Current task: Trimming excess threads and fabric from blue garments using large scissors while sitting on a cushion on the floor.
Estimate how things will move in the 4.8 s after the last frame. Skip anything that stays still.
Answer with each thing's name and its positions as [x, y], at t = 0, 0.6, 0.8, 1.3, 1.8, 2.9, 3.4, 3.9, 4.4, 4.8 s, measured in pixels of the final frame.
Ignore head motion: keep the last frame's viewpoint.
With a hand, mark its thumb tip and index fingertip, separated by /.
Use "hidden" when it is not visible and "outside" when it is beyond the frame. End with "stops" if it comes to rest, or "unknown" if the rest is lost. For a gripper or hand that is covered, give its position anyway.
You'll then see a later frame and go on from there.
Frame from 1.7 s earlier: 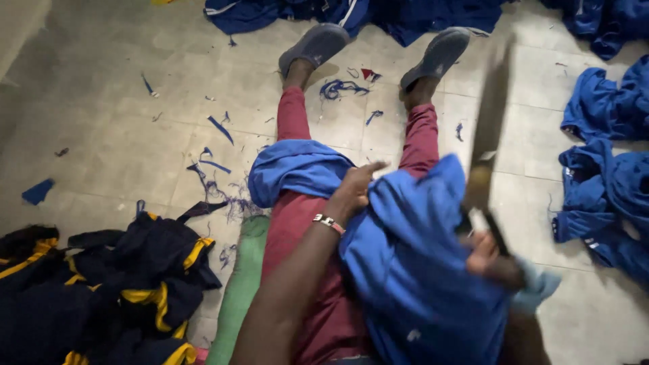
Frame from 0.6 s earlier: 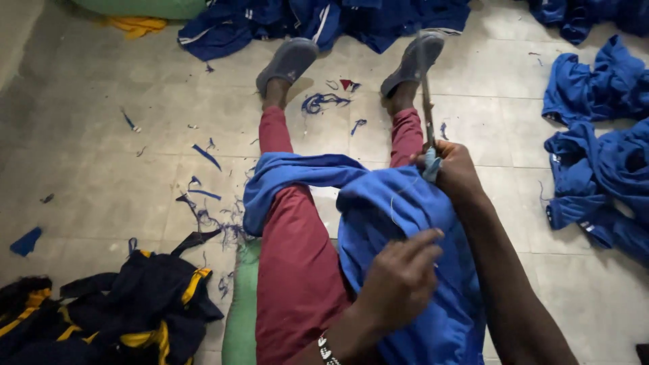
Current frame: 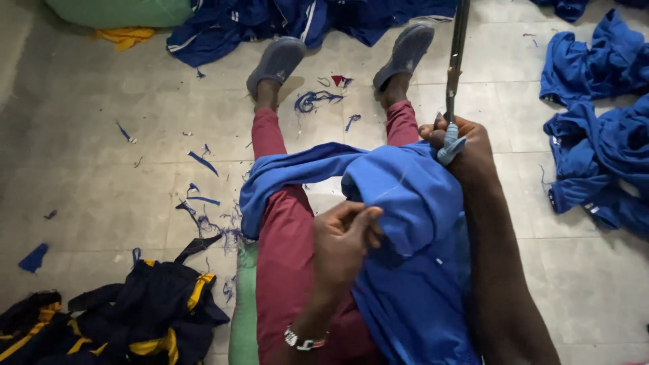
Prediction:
large metal scissors: [453, 76] [478, 92] [452, 96] [337, 171] [389, 224] [296, 200] [318, 206] [328, 196] stops
blue garment with white stripes: [411, 223] [400, 225] [397, 228] [402, 227] [402, 223] [369, 201] [372, 195] [372, 189] [374, 187] [368, 185]
left hand: [378, 208]/[378, 218] [198, 189]/[216, 217] [173, 203]/[180, 228] [268, 199]/[251, 181] [326, 180]/[324, 158] [247, 280]/[248, 281] [274, 235]/[277, 236] [285, 234]/[287, 237] [269, 207]/[273, 203] [221, 218]/[224, 223]
right hand: [421, 136]/[435, 130] [444, 151]/[455, 145] [437, 153]/[448, 146] [347, 212]/[359, 203] [413, 267]/[417, 262] [313, 242]/[325, 228] [323, 256]/[333, 248] [327, 246]/[334, 239] [324, 243]/[334, 236] [325, 240]/[337, 236]

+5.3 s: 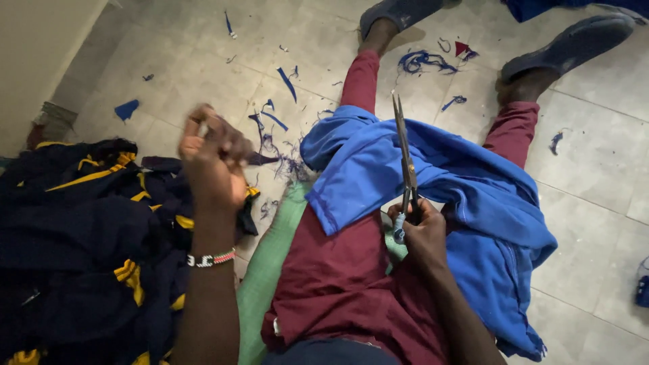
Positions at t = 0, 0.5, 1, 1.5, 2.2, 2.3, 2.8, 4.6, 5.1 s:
blue garment with white stripes: [456, 177] [456, 177] [456, 177] [456, 177] [456, 177] [456, 177] [442, 175] [437, 181] [439, 181]
left hand: [209, 113]/[211, 115] [77, 77]/[82, 81] [109, 63]/[115, 59] [81, 34]/[93, 46] [283, 194]/[302, 158] [294, 220]/[322, 194] [323, 218]/[325, 215] [303, 223]/[308, 210] [304, 212]/[314, 204]

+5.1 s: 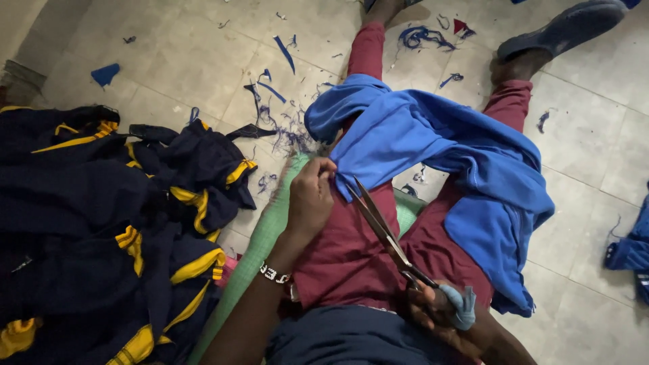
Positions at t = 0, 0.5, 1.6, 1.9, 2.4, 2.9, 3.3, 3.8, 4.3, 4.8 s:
large metal scissors: hidden [389, 244] [390, 231] [385, 227] [365, 215] [387, 209] [379, 161] [349, 134] [451, 99] [465, 102]
blue garment with white stripes: [454, 147] [454, 148] [450, 144] [453, 143] [452, 146] [451, 145] [451, 145] [460, 149] [486, 161] [493, 163]
left hand: [326, 174]/[337, 167] [332, 172]/[333, 171] [335, 171]/[331, 157] [328, 163]/[330, 162] [322, 166]/[324, 168] [277, 140]/[278, 143] [284, 154]/[283, 142] [330, 169]/[338, 147] [383, 157]/[390, 161] [354, 156]/[368, 135]

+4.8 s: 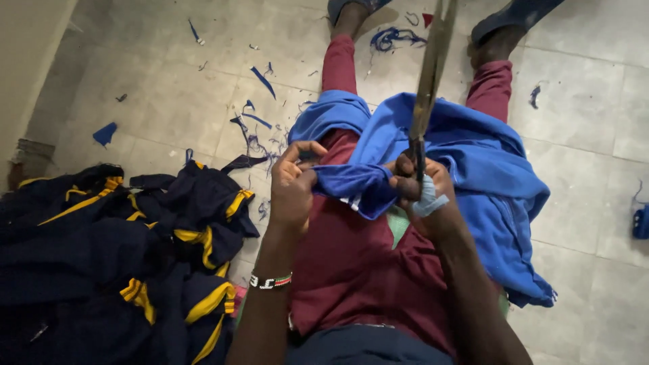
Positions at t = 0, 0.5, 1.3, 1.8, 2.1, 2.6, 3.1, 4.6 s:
large metal scissors: [424, 101] [405, 112] [422, 101] [398, 117] [391, 119] [384, 135] [388, 134] [386, 232]
blue garment with white stripes: [461, 157] [456, 160] [460, 156] [455, 158] [452, 157] [452, 155] [453, 157] [443, 152]
left hand: [317, 177]/[326, 155] [369, 180]/[373, 172] [314, 166]/[316, 166] [338, 178]/[342, 163] [347, 181]/[339, 176] [351, 184]/[349, 182] [333, 179]/[338, 180] [333, 181]/[336, 180]
right hand: [393, 179]/[404, 167] [384, 179]/[394, 165] [391, 172]/[401, 162] [371, 178]/[380, 171] [363, 185]/[372, 180] [363, 193]/[371, 188] [366, 187]/[376, 184] [414, 280]/[419, 297]

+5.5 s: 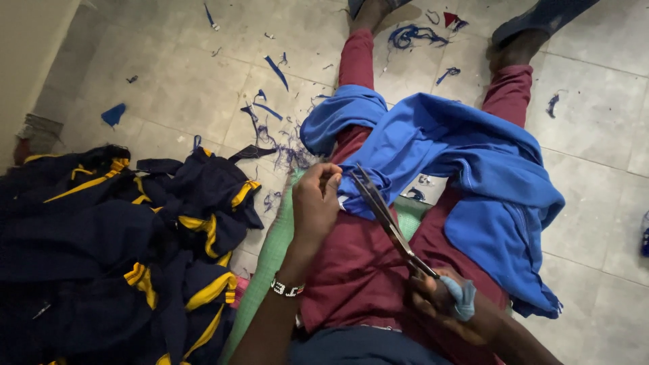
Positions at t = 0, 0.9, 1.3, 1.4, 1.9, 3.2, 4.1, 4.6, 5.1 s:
large metal scissors: [393, 229] [419, 231] [418, 232] [419, 232] [427, 230] [448, 233] [454, 235] [460, 253] [454, 243]
blue garment with white stripes: [464, 155] [466, 155] [471, 159] [472, 158] [476, 164] [475, 168] [478, 169] stops
left hand: [338, 176]/[340, 172] [356, 173]/[350, 169] [369, 177]/[372, 181] [371, 179]/[376, 180] [383, 182]/[389, 183] [400, 186]/[407, 183] [397, 179]/[399, 184] [410, 189]/[411, 185] [414, 190]/[418, 186]
right hand: [421, 285]/[430, 296] [426, 297]/[438, 295] [400, 299]/[435, 287] [401, 295]/[438, 285] [413, 286]/[453, 277] [441, 298]/[474, 287] [469, 298]/[481, 295] [436, 314]/[477, 309] [444, 305]/[479, 307]

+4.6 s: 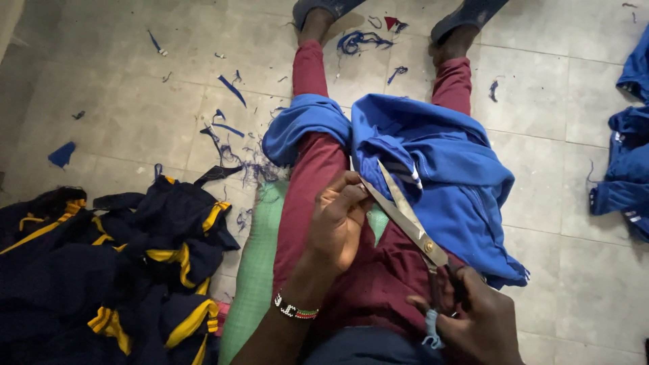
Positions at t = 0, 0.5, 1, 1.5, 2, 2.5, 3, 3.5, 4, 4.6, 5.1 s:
large metal scissors: [424, 241] [419, 233] [414, 236] [403, 242] [402, 242] [415, 233] [452, 202] [437, 194] [436, 183] [443, 180] [451, 181]
left hand: [364, 188]/[364, 184] [367, 188]/[370, 184] [348, 202]/[346, 201] [349, 197]/[351, 202] [343, 199]/[359, 186] [366, 224]/[370, 221] [294, 130]/[298, 116] [280, 118]/[287, 117] [178, 132]/[184, 129] [359, 85]/[362, 64] [371, 71]/[375, 70]
right hand: [411, 304]/[447, 293] [418, 294]/[450, 290] [402, 306]/[438, 298] [395, 309]/[434, 300] [398, 301]/[438, 294] [407, 295]/[441, 292] [430, 260]/[463, 265] [421, 241]/[451, 248] [421, 228]/[448, 239] [424, 218]/[452, 230] [430, 220]/[458, 234]

